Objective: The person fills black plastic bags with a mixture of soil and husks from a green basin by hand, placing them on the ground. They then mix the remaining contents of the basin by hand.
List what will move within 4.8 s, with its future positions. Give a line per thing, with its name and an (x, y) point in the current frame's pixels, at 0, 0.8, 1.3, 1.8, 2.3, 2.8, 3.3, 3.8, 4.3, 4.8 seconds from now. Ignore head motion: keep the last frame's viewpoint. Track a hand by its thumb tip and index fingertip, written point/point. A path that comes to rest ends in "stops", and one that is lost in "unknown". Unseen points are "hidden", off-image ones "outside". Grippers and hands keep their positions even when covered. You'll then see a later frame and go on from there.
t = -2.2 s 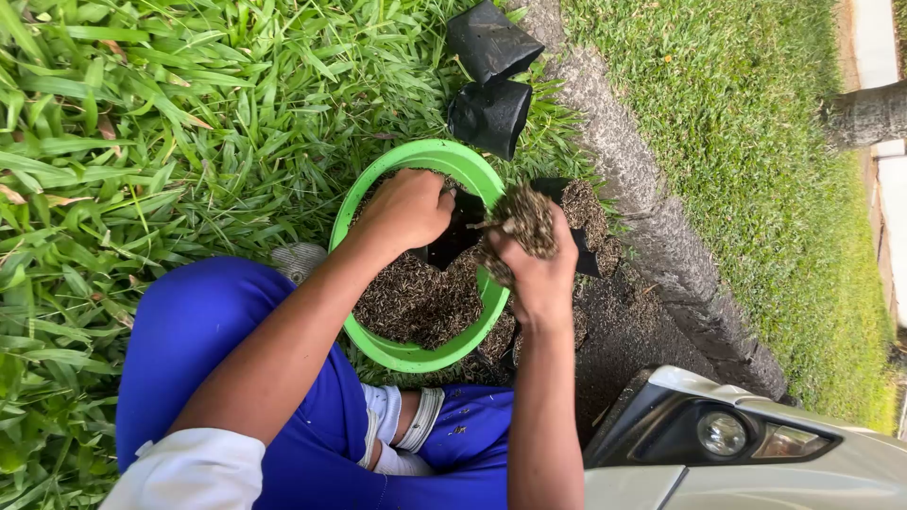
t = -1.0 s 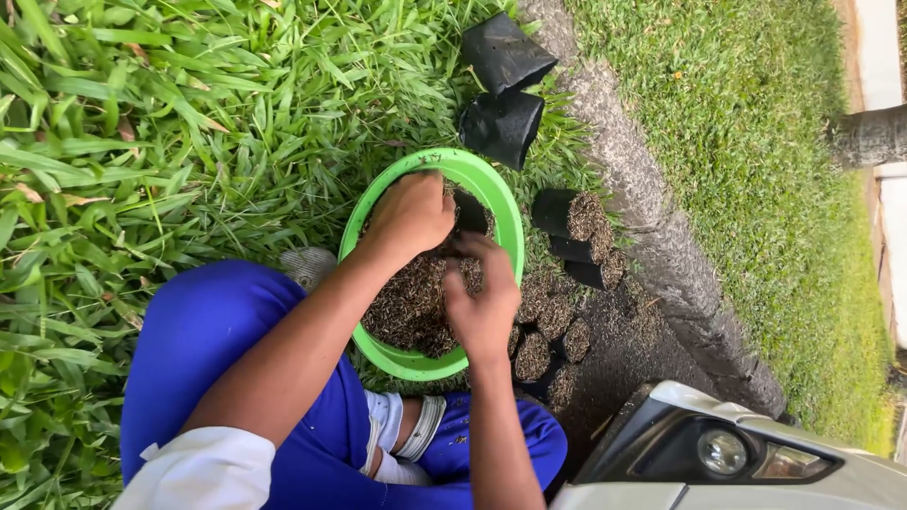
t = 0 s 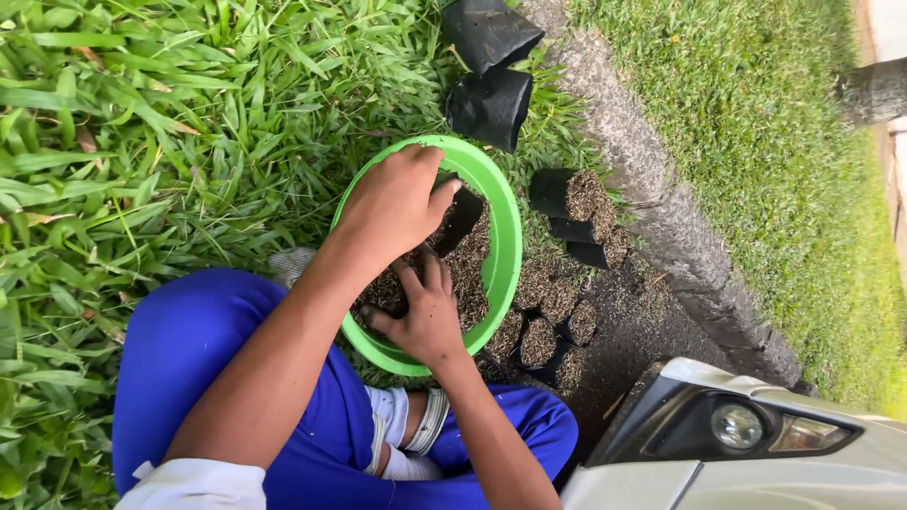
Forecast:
black plastic bag with soil mix: (451, 221) (451, 215) (447, 206) (440, 213) (440, 210) (443, 227) (431, 216) (440, 225) (435, 234) (430, 236)
left hand: (451, 191)/(432, 166) (437, 206)/(411, 181) (423, 207)/(408, 215) (421, 205)/(414, 204) (424, 200)/(416, 207) (426, 216)/(415, 220) (427, 198)/(409, 159) (415, 203)/(412, 196) (438, 213)/(420, 189) (437, 196)/(402, 188)
right hand: (379, 319)/(397, 256) (424, 318)/(424, 271) (440, 237)/(471, 186) (436, 267)/(459, 214) (421, 286)/(436, 229) (404, 281)/(419, 218) (430, 316)/(452, 270) (422, 335)/(427, 281) (430, 323)/(425, 278) (485, 272)/(489, 230)

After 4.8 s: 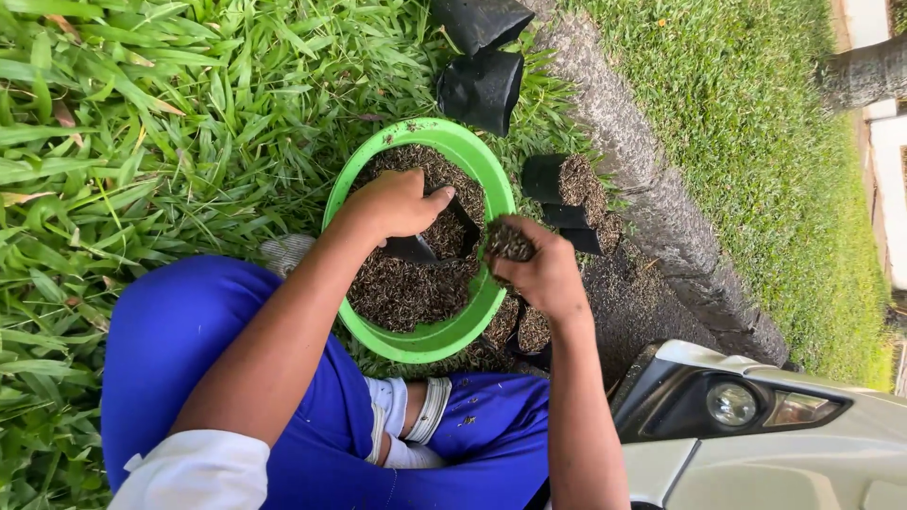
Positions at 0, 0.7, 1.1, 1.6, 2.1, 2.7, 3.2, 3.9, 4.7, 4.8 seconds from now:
black plastic bag with soil mix: (437, 231) (425, 234) (436, 234) (436, 234) (446, 219) (440, 238) (438, 238) (444, 213) (452, 224) (455, 227)
left hand: (444, 191)/(408, 184) (456, 189)/(420, 189) (444, 210)/(426, 198) (442, 196)/(426, 205) (415, 210)/(414, 208) (452, 195)/(432, 203) (455, 199)/(424, 198) (470, 169)/(448, 169) (472, 191)/(442, 166) (472, 192)/(441, 166)
right hand: (492, 266)/(495, 224) (414, 280)/(438, 227) (467, 238)/(472, 235) (440, 262)/(465, 231) (396, 291)/(404, 228) (423, 284)/(431, 253) (360, 314)/(356, 285) (386, 308)/(410, 256) (416, 310)/(425, 265) (421, 306)/(423, 267)

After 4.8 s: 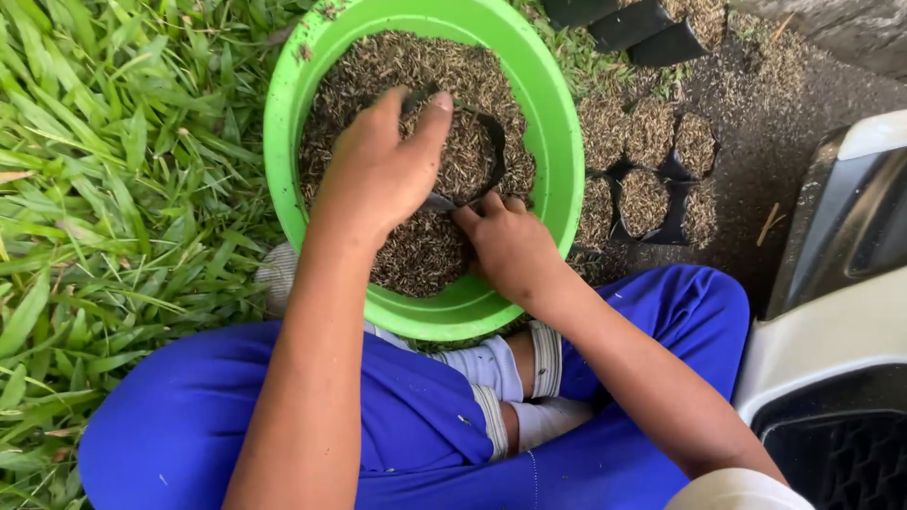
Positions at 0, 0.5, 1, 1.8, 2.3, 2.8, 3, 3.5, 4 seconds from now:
black plastic bag with soil mix: (456, 156) (441, 141) (414, 146) (433, 153) (427, 157) stops
left hand: (446, 98)/(396, 87) (411, 74)/(411, 110) (392, 35)/(416, 93) (425, 102)/(406, 94) (417, 95)/(401, 105) (417, 104)/(381, 75) (407, 92)/(396, 97) (394, 70)/(374, 89) (397, 68)/(372, 82)
right hand: (481, 258)/(459, 214) (522, 212)/(509, 159) (421, 210)/(436, 100) (456, 196)/(473, 116) (448, 203)/(466, 106) (481, 172)/(479, 119) (472, 190)/(487, 125) (465, 235)/(466, 179) (485, 214)/(471, 172)

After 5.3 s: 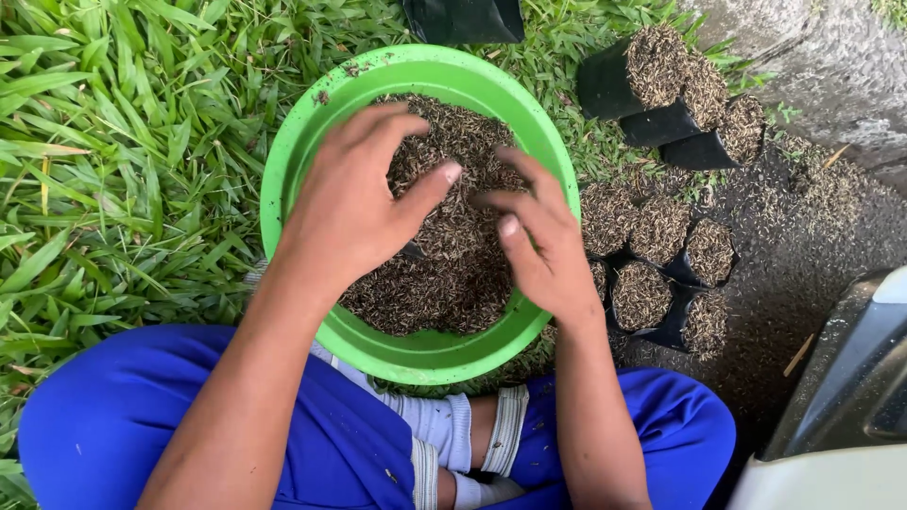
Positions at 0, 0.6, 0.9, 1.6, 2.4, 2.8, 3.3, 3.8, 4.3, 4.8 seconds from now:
black plastic bag with soil mix: (442, 210) (458, 220) (456, 218) (442, 213) (434, 221) (434, 219) (438, 226) (428, 217) (419, 209) (435, 216)
left hand: (456, 169)/(422, 120) (445, 234)/(443, 201) (446, 232)/(441, 200) (434, 173)/(414, 144) (435, 179)/(424, 161) (433, 172)/(423, 158) (434, 168)/(421, 158) (422, 149)/(415, 153) (415, 144)/(416, 153) (418, 175)/(408, 184)
right hand: (500, 218)/(483, 196) (476, 257)/(472, 229) (466, 276)/(468, 245) (437, 272)/(442, 201) (433, 273)/(445, 195) (430, 271)/(445, 188) (432, 267)/(449, 188) (439, 269)/(456, 173) (431, 253)/(446, 172) (468, 217)/(463, 208)

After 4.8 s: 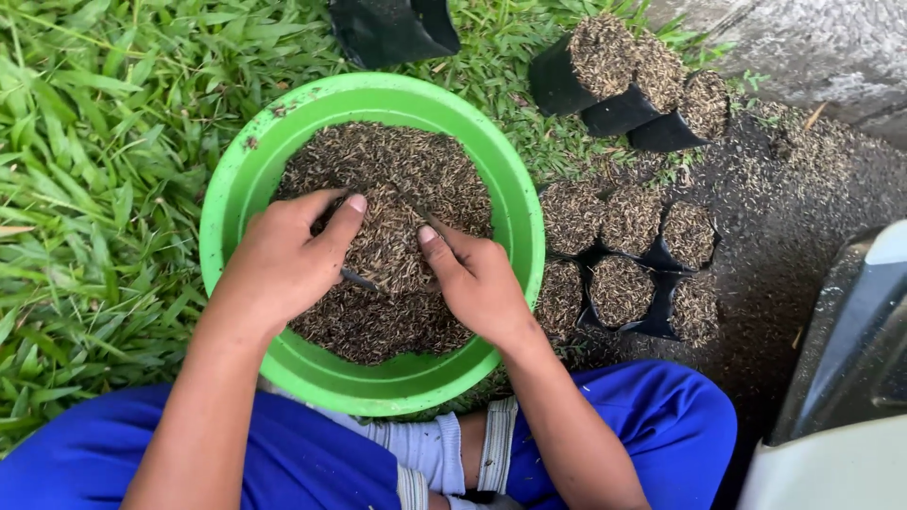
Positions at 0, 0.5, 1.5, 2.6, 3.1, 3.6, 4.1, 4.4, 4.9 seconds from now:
black plastic bag with soil mix: (383, 241) (528, 168) (707, 159) (684, 197) stops
empty black plastic bag: (393, 30) (393, 30) (393, 30) outside (417, 210) (436, 210) (433, 249) (438, 239) (437, 234)
left hand: (363, 202)/(361, 211) (336, 143)/(355, 138) (341, 149)/(361, 156) (322, 83)/(315, 67) (415, 201)/(396, 182) (382, 215)/(383, 208) (393, 198)/(396, 202) (394, 197)/(393, 193) (401, 195)/(388, 192)
right hand: (425, 235)/(423, 227) (611, 180)/(566, 178) (763, 163)/(750, 167) outside (408, 303)/(384, 279) (490, 215)/(507, 149) (431, 312)/(439, 264) (431, 343)/(448, 290) (436, 336)/(446, 283)

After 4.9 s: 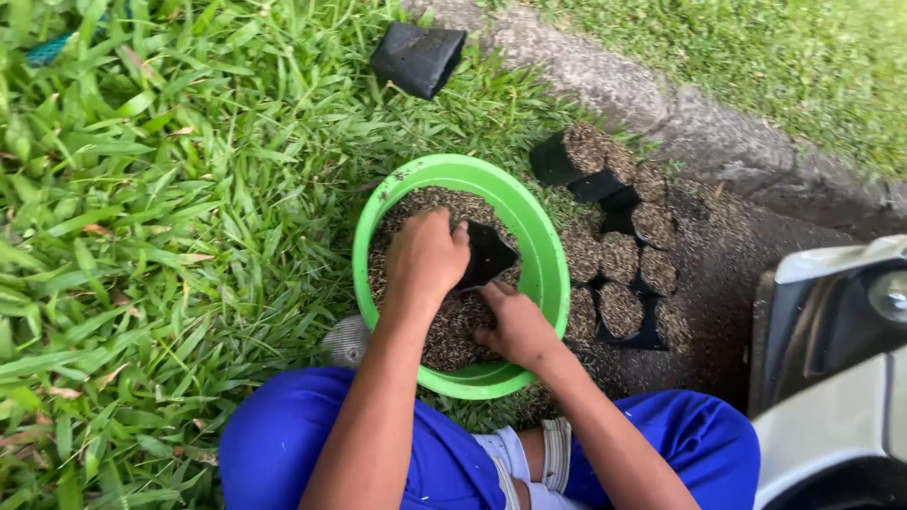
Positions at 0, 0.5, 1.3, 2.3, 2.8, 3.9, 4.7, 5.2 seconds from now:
empty black plastic bag: (482, 255) (477, 252) (351, 187) (334, 167) stops
left hand: (461, 228)/(445, 228) (464, 226)/(441, 211) (382, 205)/(373, 206) (445, 306)/(428, 266) (464, 257)/(429, 223) (464, 244)/(425, 234) (464, 243)/(427, 237) (457, 238)/(421, 229)
right hand: (479, 337)/(483, 294) (471, 330)/(469, 290) (466, 335)/(460, 288) (470, 328)/(466, 288) (467, 303)/(475, 257) (462, 314)/(480, 260) (467, 303)/(470, 264) (458, 294)/(479, 246)

